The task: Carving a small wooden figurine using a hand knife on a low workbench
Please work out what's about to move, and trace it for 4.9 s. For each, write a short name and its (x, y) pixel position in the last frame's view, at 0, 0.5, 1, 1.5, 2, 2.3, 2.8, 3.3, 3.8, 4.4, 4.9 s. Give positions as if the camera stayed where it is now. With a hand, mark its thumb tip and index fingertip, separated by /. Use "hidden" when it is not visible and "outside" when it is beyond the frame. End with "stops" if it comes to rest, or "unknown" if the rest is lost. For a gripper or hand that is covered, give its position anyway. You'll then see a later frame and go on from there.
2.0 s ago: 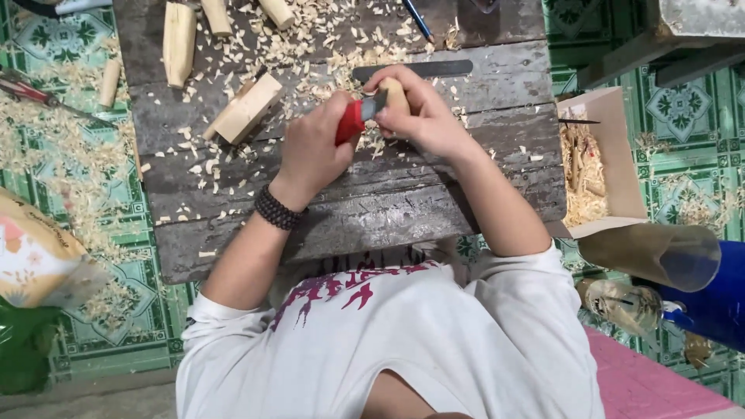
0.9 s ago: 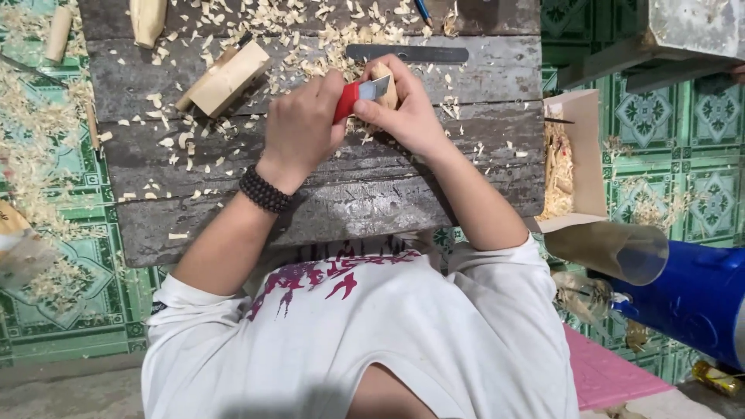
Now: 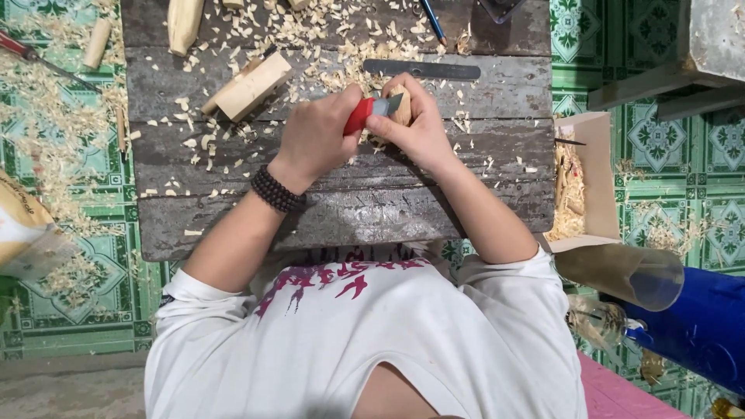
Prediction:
left hand: (352, 114)/(354, 101) (344, 127)/(346, 106) (338, 104)/(341, 84) (345, 116)/(345, 105) (345, 124)/(348, 105) (343, 122)/(348, 102) (343, 119)/(346, 96) (346, 125)/(350, 101) (351, 125)/(353, 103) (355, 120)/(354, 107) (355, 121)/(352, 107)
right hand: (367, 122)/(383, 100) (362, 115)/(383, 96) (369, 105)/(375, 106) (365, 131)/(384, 104) (361, 121)/(386, 106) (365, 115)/(385, 104) (368, 104)/(381, 104) (368, 115)/(385, 94) (363, 117)/(381, 98) stops

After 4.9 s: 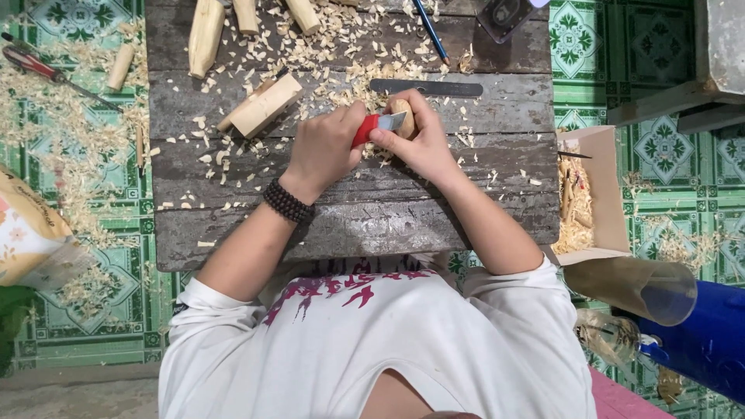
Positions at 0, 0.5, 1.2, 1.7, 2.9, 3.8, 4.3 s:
red-handled carving knife: (369, 127) (363, 121) (360, 119) (358, 121) (355, 120) (353, 123) (342, 114)
small whittled wooden figurine: (403, 119) (404, 123) (401, 136) (407, 127) (432, 116) (411, 116) (400, 127)
left hand: (360, 134)/(356, 121) (352, 131)/(350, 115) (349, 132)/(346, 119) (348, 135)/(343, 121) (346, 135)/(341, 121) (351, 133)/(354, 109) (366, 124)/(379, 123)
right hand: (365, 133)/(383, 112) (370, 125)/(391, 124) (377, 121)/(378, 121) (390, 114)/(396, 113) (419, 83)/(422, 81) (387, 107)/(389, 97) (368, 124)/(381, 124)

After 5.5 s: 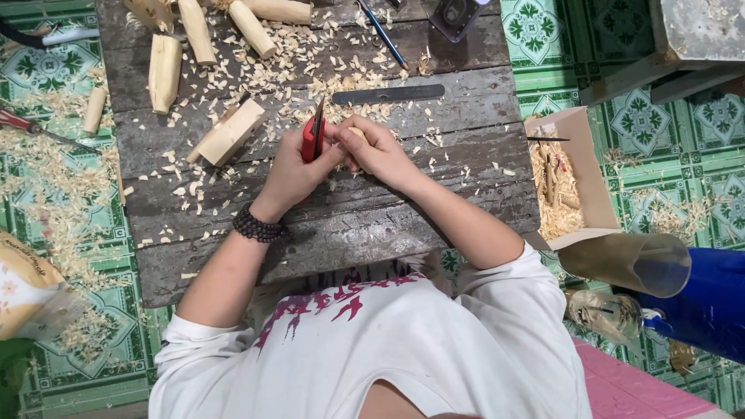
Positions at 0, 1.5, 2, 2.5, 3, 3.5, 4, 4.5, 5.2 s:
red-handled carving knife: (313, 134) (311, 136) (303, 132) (300, 130) (342, 162) (344, 159) (311, 147) (322, 154) (315, 145)
small whittled wooden figurine: (355, 139) (356, 143) (360, 161) (375, 174) (386, 204) (384, 204) (370, 190) (365, 197) (362, 195)
left hand: (345, 147)/(344, 143) (343, 150)/(340, 143) (333, 146)/(334, 143) (327, 133)/(329, 142) (341, 150)/(337, 140) (338, 146)/(334, 137) (325, 137)/(323, 133) (349, 157)/(333, 133) (348, 148)/(322, 119)
right hand: (344, 130)/(335, 140) (342, 132)/(339, 148) (370, 108)/(346, 157) (392, 107)/(368, 178) (383, 125)/(369, 226) (380, 125)/(362, 222) (373, 120)/(344, 205) (349, 130)/(344, 218) (357, 124)/(335, 211)

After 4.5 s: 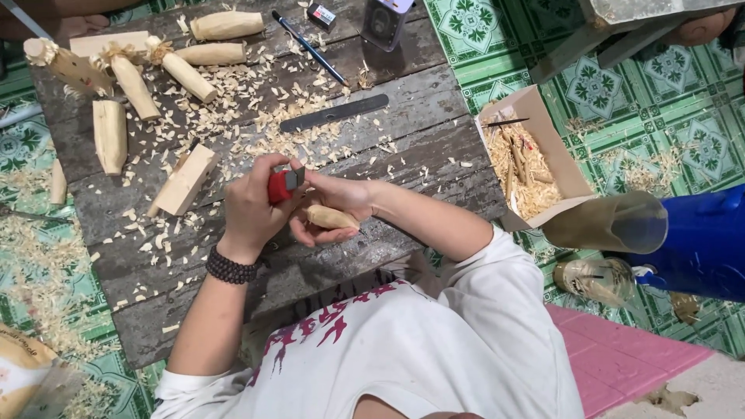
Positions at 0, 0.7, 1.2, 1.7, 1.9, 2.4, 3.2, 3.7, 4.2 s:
red-handled carving knife: (281, 184) (271, 177) (279, 179) (281, 175) (285, 171) (293, 169) (298, 170) (292, 170) (299, 176)
small whittled wooden figurine: (331, 218) (327, 217) (319, 209) (319, 186) (314, 180) (319, 163) stops
left hand: (308, 181)/(287, 161) (306, 173)/(272, 150) (287, 178)/(282, 166) (279, 185)/(275, 156) (272, 189)/(274, 164) (280, 187)/(276, 164) (287, 183)/(280, 173) (283, 181)/(279, 174) (289, 189)/(285, 177)
right hand: (300, 156)/(314, 242) (307, 149)/(304, 238) (297, 148)/(297, 213) (303, 178)/(292, 164) (296, 183)/(286, 164) (306, 165)/(296, 150) (294, 172)/(298, 157) (294, 168)/(301, 160) (293, 185)/(297, 158)

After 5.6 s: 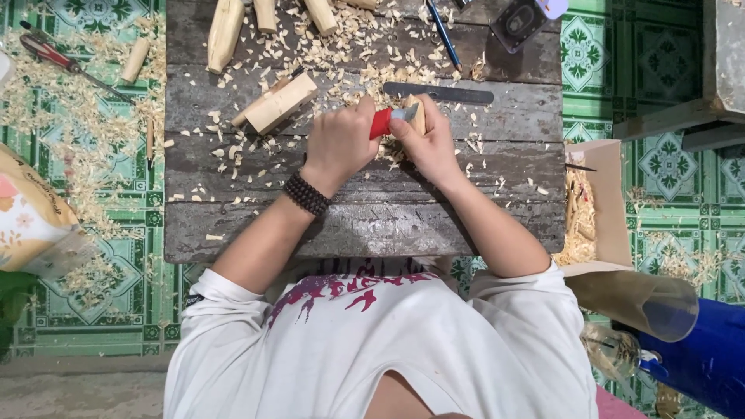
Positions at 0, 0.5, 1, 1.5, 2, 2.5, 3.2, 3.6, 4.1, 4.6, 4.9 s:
red-handled carving knife: (382, 121) (380, 121) (377, 123) (372, 118) (369, 117) (371, 120) (370, 119) (366, 115) (377, 123) (382, 125) (382, 128)
right hand: (387, 118)/(399, 115) (392, 117)/(398, 119) (381, 129)/(395, 113) (383, 117)/(393, 111) (389, 115)/(395, 114) (383, 124)/(399, 105) (385, 122)/(402, 111) (397, 109)/(400, 97) (379, 132)/(393, 107) (382, 128)/(395, 102) (380, 127)/(398, 112)

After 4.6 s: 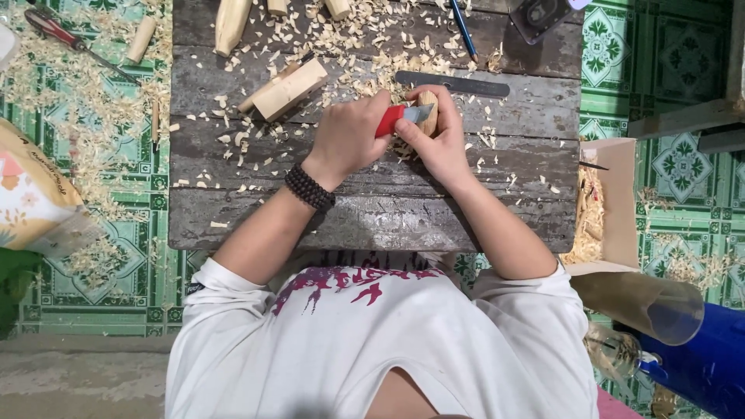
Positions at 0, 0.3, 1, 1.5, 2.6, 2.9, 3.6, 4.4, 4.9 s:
left hand: (386, 129)/(383, 113) (383, 128)/(384, 117) (373, 120)/(380, 114) (378, 119)/(382, 110) (376, 117)/(376, 110) (379, 122)/(375, 111) (375, 136)/(371, 120) (377, 131)/(374, 119) (370, 127)/(377, 116)
right hand: (394, 121)/(409, 95) (391, 121)/(410, 105) (402, 110)/(410, 114) (407, 105)/(411, 108) (398, 104)/(411, 116) (400, 113)/(414, 101) (397, 128)/(406, 106) (393, 124)/(402, 114) (404, 115)/(407, 113)

